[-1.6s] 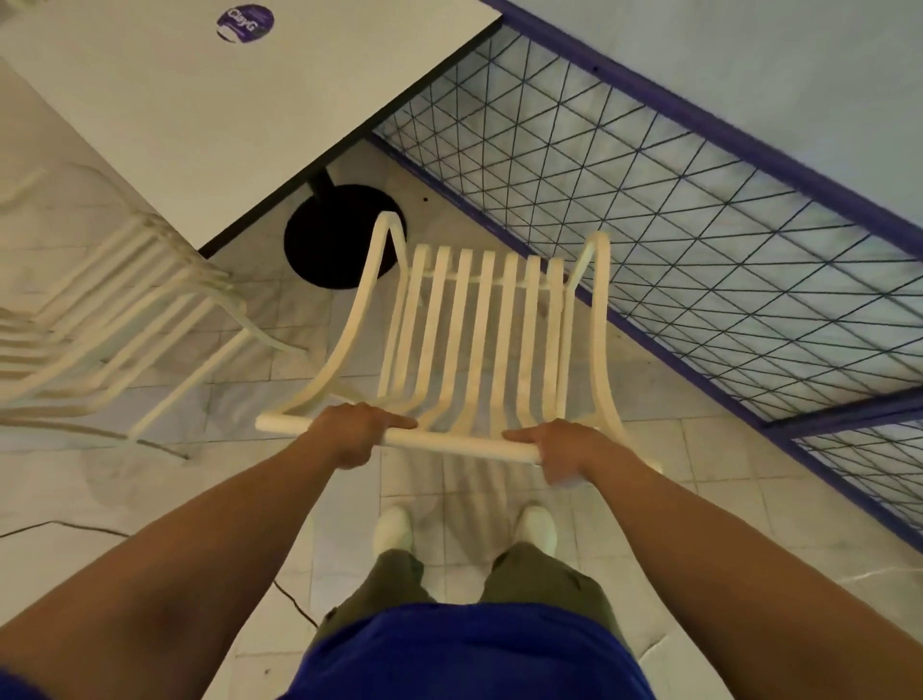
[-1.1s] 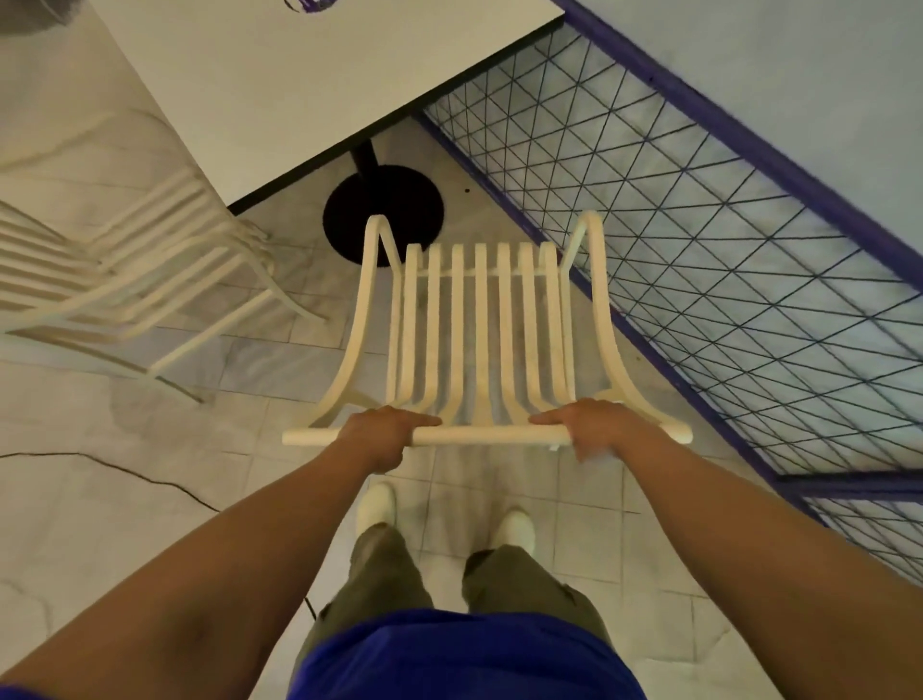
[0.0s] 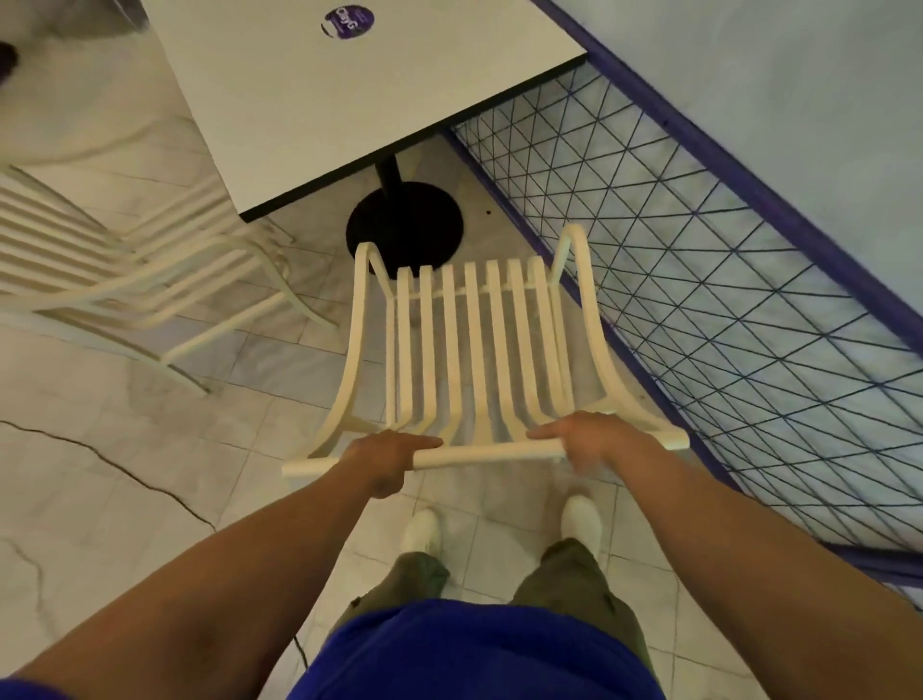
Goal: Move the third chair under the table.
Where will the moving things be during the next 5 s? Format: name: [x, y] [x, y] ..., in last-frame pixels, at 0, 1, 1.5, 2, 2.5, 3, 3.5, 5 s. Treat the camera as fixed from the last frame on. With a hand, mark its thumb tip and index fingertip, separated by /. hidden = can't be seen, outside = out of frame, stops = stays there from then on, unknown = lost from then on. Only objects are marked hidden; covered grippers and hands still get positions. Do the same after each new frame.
cream slatted armchair: [476, 361] [506, 352] [509, 350] [508, 327] [509, 325] [508, 323] [514, 324] [500, 275]
left hand: [398, 473]/[442, 435] [521, 471]/[543, 424] [549, 453]/[567, 405] [572, 407]/[585, 359] [589, 401]/[590, 355] [574, 401]/[586, 352] [563, 397]/[580, 348] [545, 303]/[563, 259]
right hand: [575, 458]/[527, 428] [696, 401]/[631, 386] [717, 370]/[649, 364] [724, 307]/[660, 312] [722, 312]/[666, 304] [722, 304]/[665, 306] [718, 303]/[659, 304] [689, 207]/[649, 222]

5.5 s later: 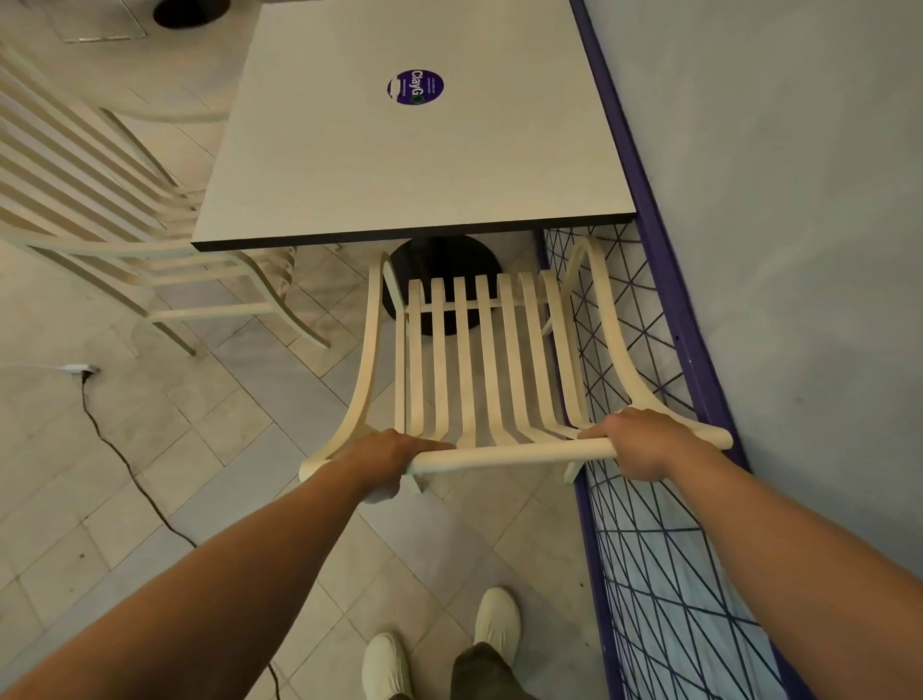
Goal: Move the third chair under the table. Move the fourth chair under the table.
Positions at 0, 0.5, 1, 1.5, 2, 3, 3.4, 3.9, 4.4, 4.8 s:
cream slatted armchair: [490, 371] [490, 368] [490, 370] [490, 369] [294, 283] stops
cream slatted armchair: [141, 234] [141, 234] [141, 234] [141, 234] [141, 234] [141, 234] [141, 234] [141, 234] [141, 234] [151, 209]
left hand: [402, 479]/[446, 439] [402, 476]/[446, 436] [401, 480]/[447, 438] [448, 480]/[447, 427] [318, 493]/[312, 438] outside/[2, 397] outside outside outside outside
right hand: [627, 460]/[573, 434] [626, 457]/[572, 432] [627, 458]/[572, 423] [571, 470]/[552, 424] [382, 461]/[393, 425] [30, 388]/[62, 364] outside outside outside outside

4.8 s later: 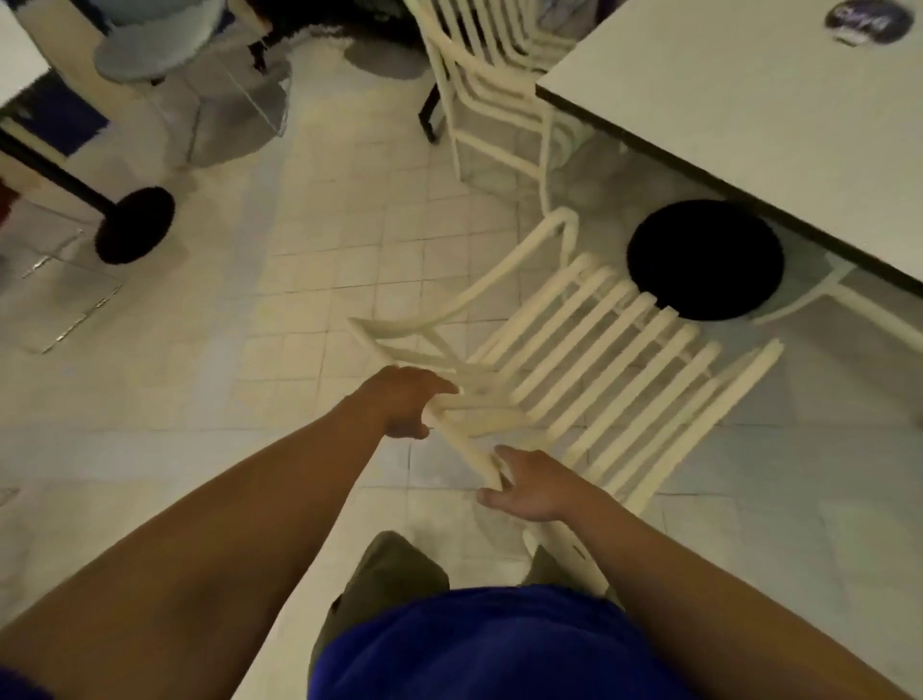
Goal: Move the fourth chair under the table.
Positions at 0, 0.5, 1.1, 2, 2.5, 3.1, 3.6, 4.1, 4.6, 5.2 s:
cream slatted armchair: [555, 390] [561, 382] [572, 370] [612, 318] [623, 302] [633, 298] [634, 298] [635, 302] [637, 295] [646, 283]
left hand: [428, 430]/[454, 383] [403, 379]/[448, 397] [417, 356]/[467, 372] [475, 282]/[520, 298] [493, 273]/[535, 286] [498, 253]/[548, 270] [505, 260]/[556, 273] [505, 259]/[558, 278] [513, 274]/[556, 267] [517, 301]/[554, 268]
right hand: [474, 494]/[496, 460] [488, 478]/[488, 428] [510, 462]/[508, 417] [567, 375]/[564, 338] [586, 357]/[581, 321] [620, 365]/[602, 316] [634, 371]/[613, 327] [637, 380]/[620, 339] [637, 373]/[634, 325] [569, 336]/[603, 305]

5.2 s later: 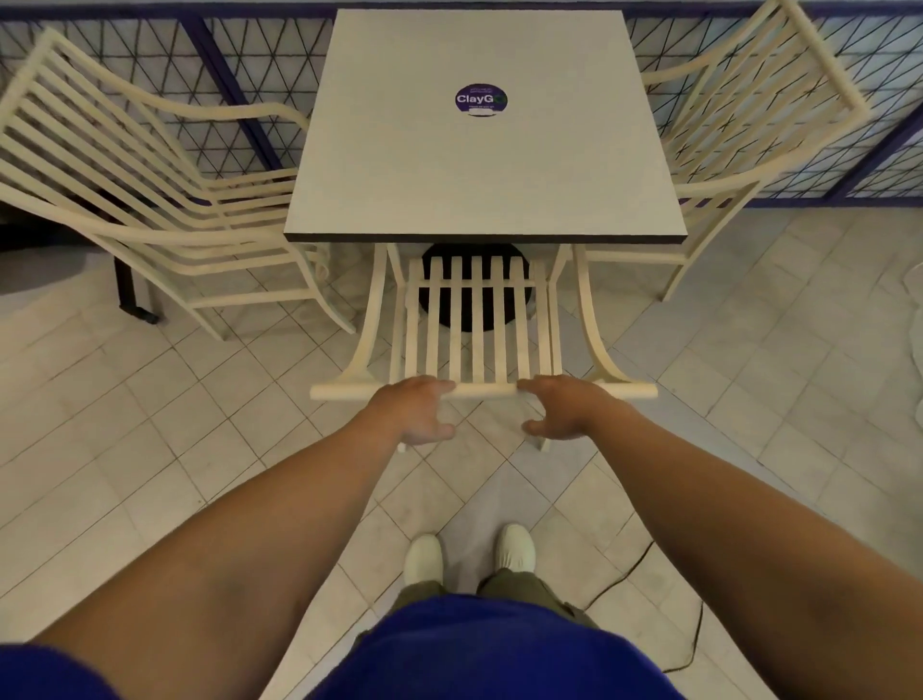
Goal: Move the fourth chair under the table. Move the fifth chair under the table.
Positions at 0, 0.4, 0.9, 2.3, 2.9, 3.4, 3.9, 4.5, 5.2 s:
left hand: [455, 429]/[453, 377] [457, 446]/[451, 392] [467, 443]/[459, 393] [124, 636]/[99, 594] outside outside outside outside outside/[5, 60]
right hand: [522, 424]/[517, 379] [517, 433]/[513, 385] [528, 431]/[526, 385] [157, 575]/[152, 521] outside outside outside outside outside

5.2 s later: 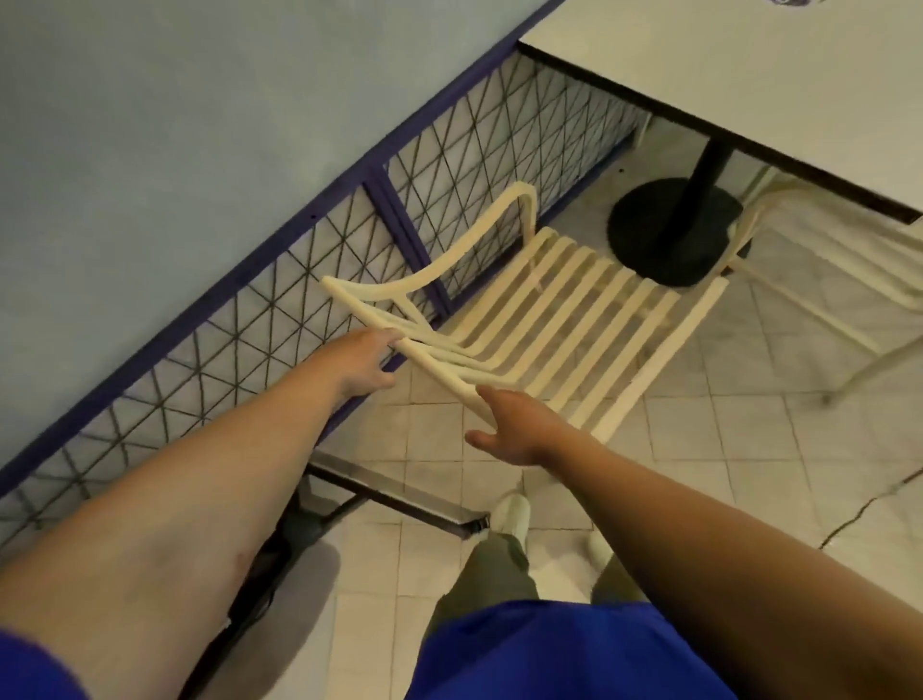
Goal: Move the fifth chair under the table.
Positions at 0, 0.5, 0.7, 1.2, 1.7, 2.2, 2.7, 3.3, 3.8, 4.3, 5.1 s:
cream slatted armchair: [541, 332] [534, 340] [529, 339] [547, 312] [548, 271] [557, 255] [557, 249] [559, 239] stops
left hand: [395, 379]/[401, 332] [393, 340]/[436, 341] [390, 339]/[438, 342] [420, 293]/[467, 296] [428, 229]/[474, 235] [438, 211]/[484, 217] [440, 199]/[482, 206] [436, 196]/[482, 199] [422, 187]/[472, 197] [428, 183]/[474, 193] [434, 191]/[480, 202]
right hand: [465, 433]/[476, 387] [488, 435]/[476, 372] [489, 435]/[476, 370] [519, 372]/[504, 321] [520, 302]/[509, 257] [541, 282]/[529, 244] [543, 279]/[526, 233] [543, 264]/[529, 225] [534, 267]/[519, 225] stops

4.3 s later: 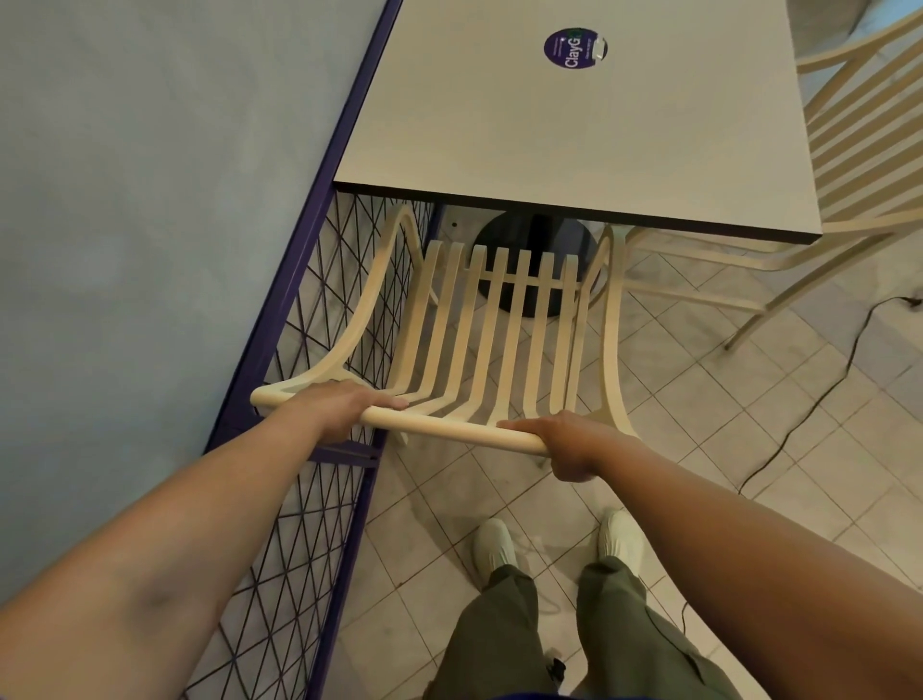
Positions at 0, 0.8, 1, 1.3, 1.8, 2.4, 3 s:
left hand: [343, 422]/[408, 400] [359, 431]/[421, 408] [360, 431]/[423, 408] [361, 428]/[424, 405] [383, 450]/[419, 405] [463, 428]/[452, 398] [621, 405]/[568, 392]
right hand: [553, 463]/[499, 417] [549, 467]/[499, 420] [550, 466]/[499, 419] [551, 465]/[500, 417] [541, 465]/[508, 419] [523, 431]/[519, 392] [632, 361]/[597, 335]

